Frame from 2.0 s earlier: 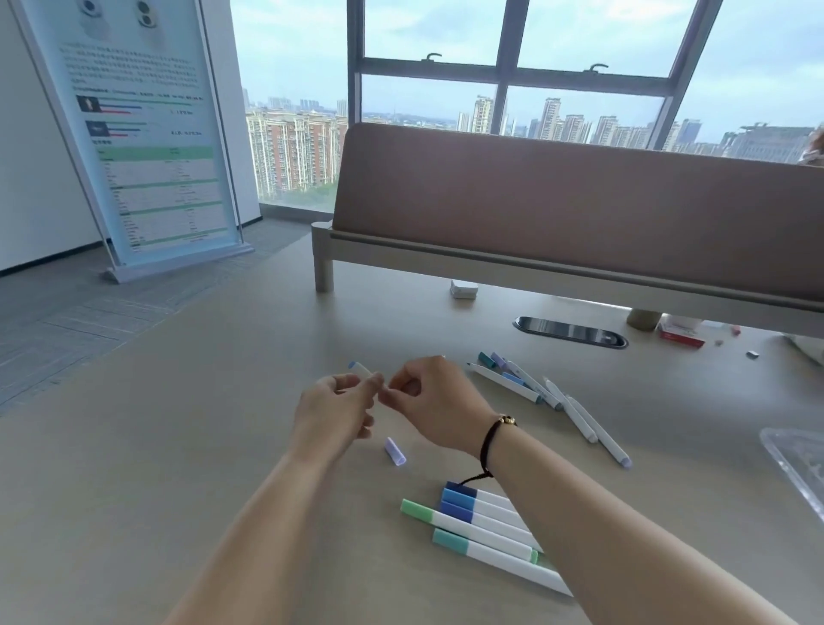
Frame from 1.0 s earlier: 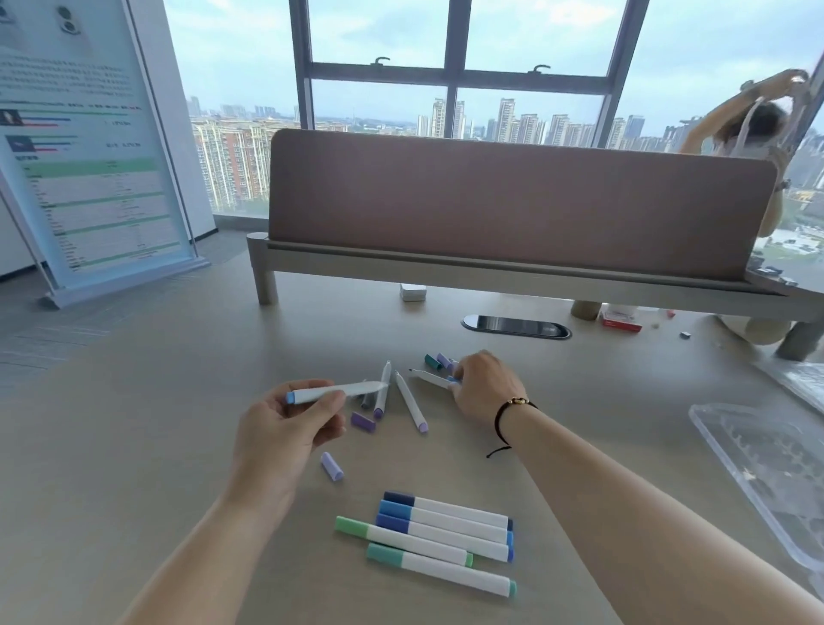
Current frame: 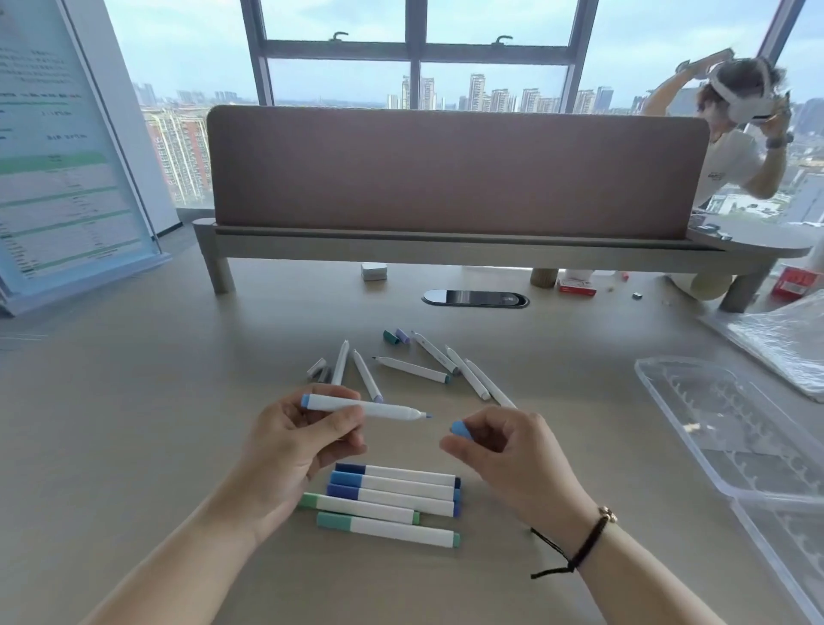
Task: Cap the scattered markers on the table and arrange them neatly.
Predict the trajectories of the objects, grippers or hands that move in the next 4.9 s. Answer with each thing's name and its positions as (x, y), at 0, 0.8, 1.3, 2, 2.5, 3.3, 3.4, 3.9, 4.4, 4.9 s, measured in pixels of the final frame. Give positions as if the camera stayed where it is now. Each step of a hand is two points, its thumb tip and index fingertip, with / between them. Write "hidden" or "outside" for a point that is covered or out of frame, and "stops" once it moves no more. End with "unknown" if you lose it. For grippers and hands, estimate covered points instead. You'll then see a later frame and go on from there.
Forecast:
white marker with light blue end: (363, 408) (388, 431) (387, 453) (410, 455) (392, 489) stops
light blue cap: (460, 429) (455, 442) (451, 460) (472, 467) (451, 502) stops
white marker with dark teal end: (412, 369) (412, 369) (412, 369) (412, 369) (412, 369) (411, 364) (428, 368) (461, 371) (460, 367) (443, 378)
dark teal cap: (390, 338) (390, 338) (390, 338) (390, 338) (390, 338) (390, 338) (390, 338) (390, 338) (372, 361) (345, 396)
left hand: (364, 419)/(362, 401) (390, 445)/(384, 434) (387, 450)/(376, 465) (288, 372)/(313, 386) (273, 375)/(290, 384) (294, 382)/(306, 388) (299, 385)/(314, 396) (364, 336)/(375, 327) (385, 343)/(391, 350) (361, 403)/(364, 392)
right hand: (440, 443)/(456, 445) (437, 455)/(435, 445) (433, 468)/(440, 475) (440, 453)/(421, 445) (427, 469)/(413, 464) (430, 384)/(429, 402) (436, 396)/(430, 408) (463, 390)/(457, 401) (464, 387)/(461, 396) (459, 399)/(457, 401)

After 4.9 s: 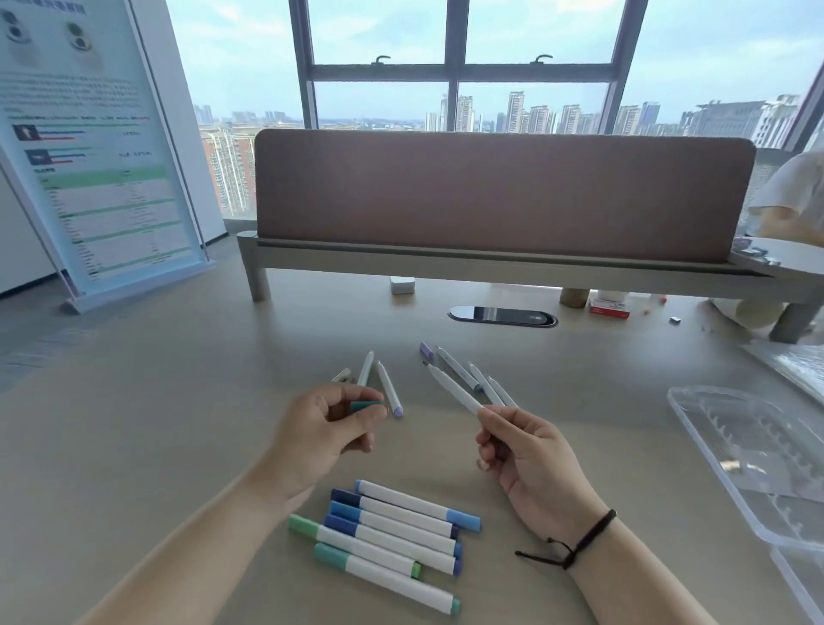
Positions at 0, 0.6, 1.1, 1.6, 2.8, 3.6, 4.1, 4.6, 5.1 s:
white marker with dark teal end: (461, 394) (448, 416) (442, 431) (442, 436) (428, 478) stops
dark teal cap: (364, 406) (361, 411) (378, 429) (377, 433) (376, 462) stops
white marker with pale lavender end: (503, 393) (503, 393) (503, 393) (503, 393) (503, 393) (503, 393) (503, 393) (534, 388) (441, 420)
pale lavender cap: (308, 452) (308, 452) (308, 452) (308, 452) (308, 452) (308, 452) (347, 409) (360, 418) (358, 415)
left hand: (379, 414)/(383, 403) (377, 421)/(377, 404) (394, 443)/(397, 425) (393, 444)/(398, 432) (315, 400)/(311, 409) (306, 426)/(328, 411) (361, 415)/(362, 406) (368, 426)/(375, 412) (365, 425)/(371, 408)
right hand: (476, 416)/(474, 418) (470, 428)/(464, 420) (459, 438)/(455, 430) (455, 441)/(453, 443) (444, 455)/(447, 463) (485, 430)/(489, 433) (534, 418)/(542, 408) (552, 404)/(548, 414) (481, 427)/(472, 419)

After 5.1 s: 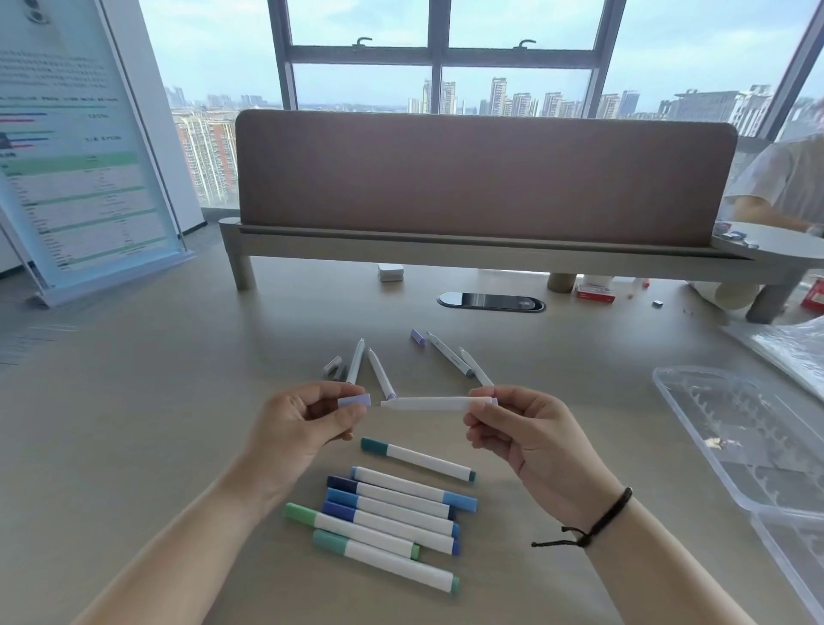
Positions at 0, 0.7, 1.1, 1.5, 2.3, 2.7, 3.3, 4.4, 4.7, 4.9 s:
white marker with pale lavender end: (438, 403) (429, 414) (432, 416) (456, 407) (430, 448) stops
pale lavender cap: (354, 401) (366, 414) (367, 418) (409, 407) (378, 433) stops
white marker with lilac end: (381, 374) (381, 374) (381, 374) (381, 374) (381, 374) (400, 366) (475, 379) (474, 381) (467, 394) (475, 391)
lilac cap: (417, 338) (417, 338) (417, 338) (417, 338) (417, 338) (417, 338) (417, 338) (372, 384) (369, 394) (362, 389)
left hand: (362, 410)/(366, 394) (379, 425)/(390, 410) (378, 425)/(388, 428) (353, 385)/(350, 368) (306, 379)/(317, 373) (306, 382)/(316, 377) (364, 374)/(371, 370) (375, 390)/(377, 380) (365, 402)/(373, 389) (357, 397)/(369, 385)
right hand: (478, 409)/(468, 402) (461, 422)/(456, 417) (462, 423)/(459, 422) (475, 409)/(474, 408) (368, 381)/(393, 387) (407, 374)/(416, 394) (493, 399)/(491, 402) (498, 400)/(496, 398) (483, 400)/(483, 401) (485, 400)/(486, 397)

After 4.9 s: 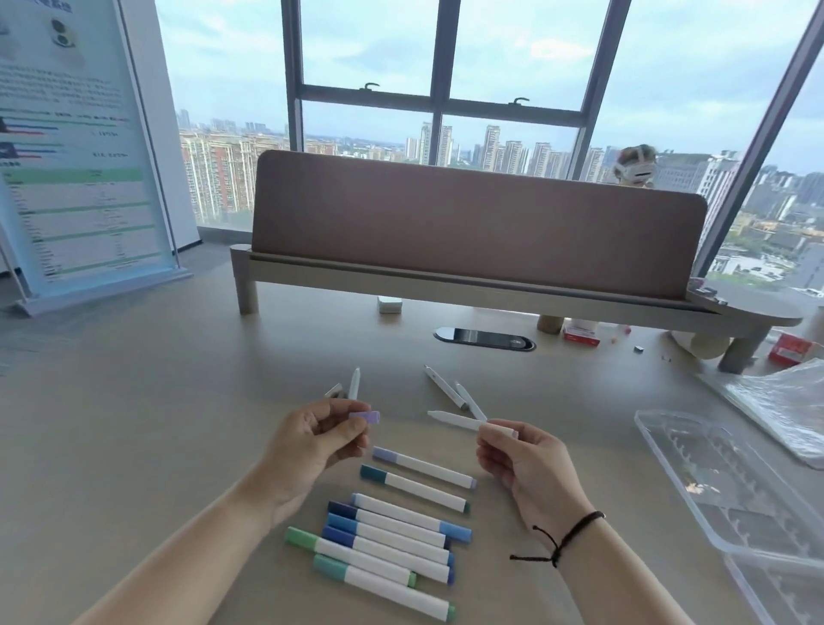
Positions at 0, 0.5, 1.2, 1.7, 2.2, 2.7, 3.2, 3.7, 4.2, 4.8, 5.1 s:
white marker with lilac end: (470, 424) (458, 426) (453, 437) (463, 442) (435, 470) (424, 497) stops
lilac cap: (366, 417) (374, 416) (392, 434) (409, 431) (392, 453) (374, 477) stops
white marker with dark purple end: (354, 385) (354, 385) (354, 385) (354, 385) (354, 385) (354, 385) (354, 385) (367, 370) (464, 422) stops
dark purple cap: (332, 422) (332, 422) (332, 422) (332, 422) (332, 422) (335, 424) (327, 434) (328, 440) (342, 431) (361, 417) (375, 419)
left hand: (363, 424)/(373, 414) (377, 422)/(380, 411) (402, 444)/(403, 431) (381, 446)/(381, 427) (315, 409)/(318, 407) (332, 436)/(342, 425) (344, 435)/(328, 438) (343, 431)/(347, 424) (367, 434)/(366, 432) (372, 411)/(358, 403) (377, 431)/(366, 418)
right hand: (480, 433)/(481, 431) (475, 439)/(471, 429) (472, 446)/(461, 439) (465, 446)/(472, 444) (453, 472)/(442, 469) (439, 496)/(427, 491) (352, 390)/(364, 403) (367, 376)/(377, 392) (467, 428)/(467, 428) (465, 429)/(459, 419) (469, 419)/(460, 413)

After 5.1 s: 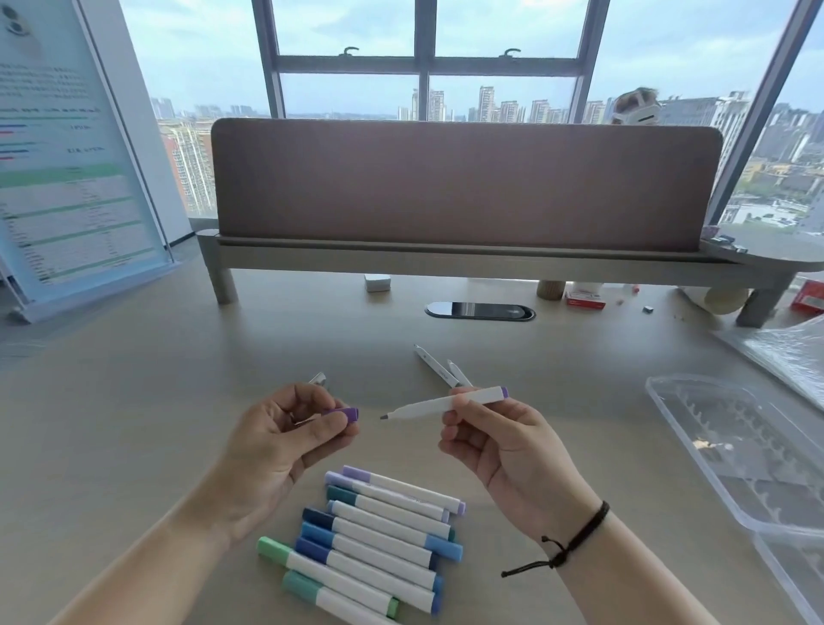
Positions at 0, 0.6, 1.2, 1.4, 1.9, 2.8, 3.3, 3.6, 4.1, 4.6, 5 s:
white marker with dark purple end: (445, 405) (428, 414) (423, 427) (422, 439) (414, 464) (423, 469) stops
dark purple cap: (345, 415) (361, 424) (360, 430) (363, 432) (370, 453) stops
white marker with pale gray end: (460, 375) (460, 375) (460, 375) (460, 375) (460, 375) (468, 383) (446, 387) (436, 397) (442, 395) (424, 412) (419, 416)
pale gray cap: (317, 379) (317, 379) (317, 379) (317, 379) (317, 379) (317, 379) (317, 379) (317, 379) (324, 382) (332, 408) (336, 417)
left hand: (344, 430)/(335, 414) (361, 441)/(369, 425) (359, 440)/(363, 431) (358, 441)/(363, 425) (325, 417)/(332, 417) (311, 407)/(316, 410) (292, 411)/(295, 407) (304, 380)/(305, 368) (323, 383)/(328, 389) (326, 415)/(336, 402) (335, 425)/(346, 410)
right hand: (454, 406)/(445, 400) (430, 423)/(422, 415) (417, 436)/(416, 435) (417, 447)/(420, 441) (413, 465)/(418, 460) (488, 404)/(492, 422) (469, 407)/(470, 409) (460, 414)/(456, 412) (463, 408)/(462, 407) (446, 424)/(443, 418) (436, 429)/(434, 422)

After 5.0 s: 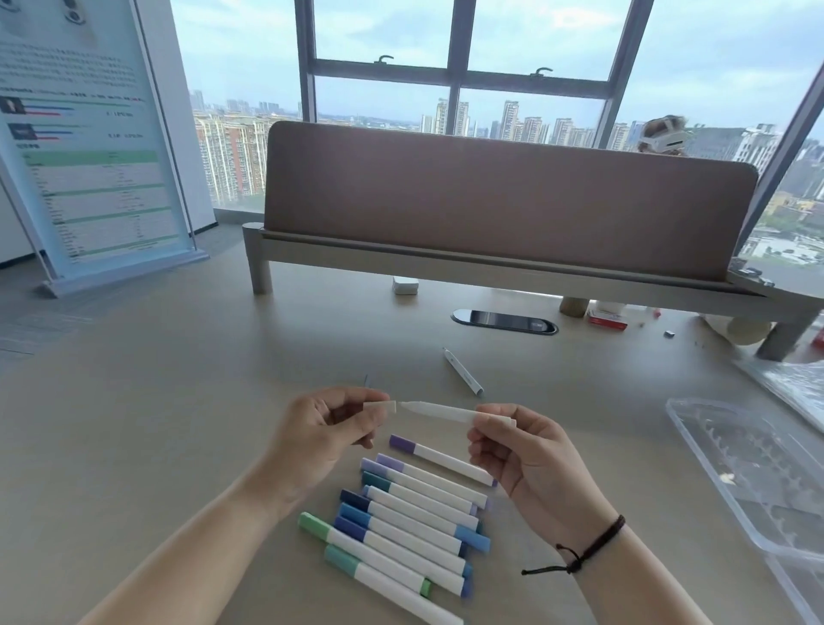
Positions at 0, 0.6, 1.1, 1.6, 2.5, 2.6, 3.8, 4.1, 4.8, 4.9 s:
white marker with pale gray end: (456, 414) (450, 421) (449, 423) (451, 420) (459, 448) stops
pale gray cap: (380, 407) (386, 419) (385, 419) (389, 414) (413, 428) stops
white marker with dark gray end: (463, 372) (463, 372) (463, 372) (463, 372) (463, 372) (460, 369) (488, 395) (478, 399) (463, 425) (465, 426)
dark gray cap: (367, 381) (367, 381) (367, 381) (367, 381) (367, 381) (367, 381) (377, 384) (392, 396) (403, 412) (407, 416)
left hand: (382, 413)/(390, 402) (390, 423)/(401, 416) (390, 425)/(404, 415) (395, 422)/(402, 403) (351, 401)/(355, 394) (352, 404)/(356, 397) (378, 384)/(374, 392) (378, 406)/(387, 392) (389, 423)/(398, 409) (393, 425)/(401, 412)
right hand: (476, 426)/(471, 420) (471, 432)/(465, 425) (466, 436)/(459, 427) (462, 429)/(466, 422) (454, 385)/(475, 396) (465, 385)/(473, 396) (515, 417)/(511, 415) (506, 421)/(503, 418) (498, 445)/(483, 428) (495, 450)/(482, 428)

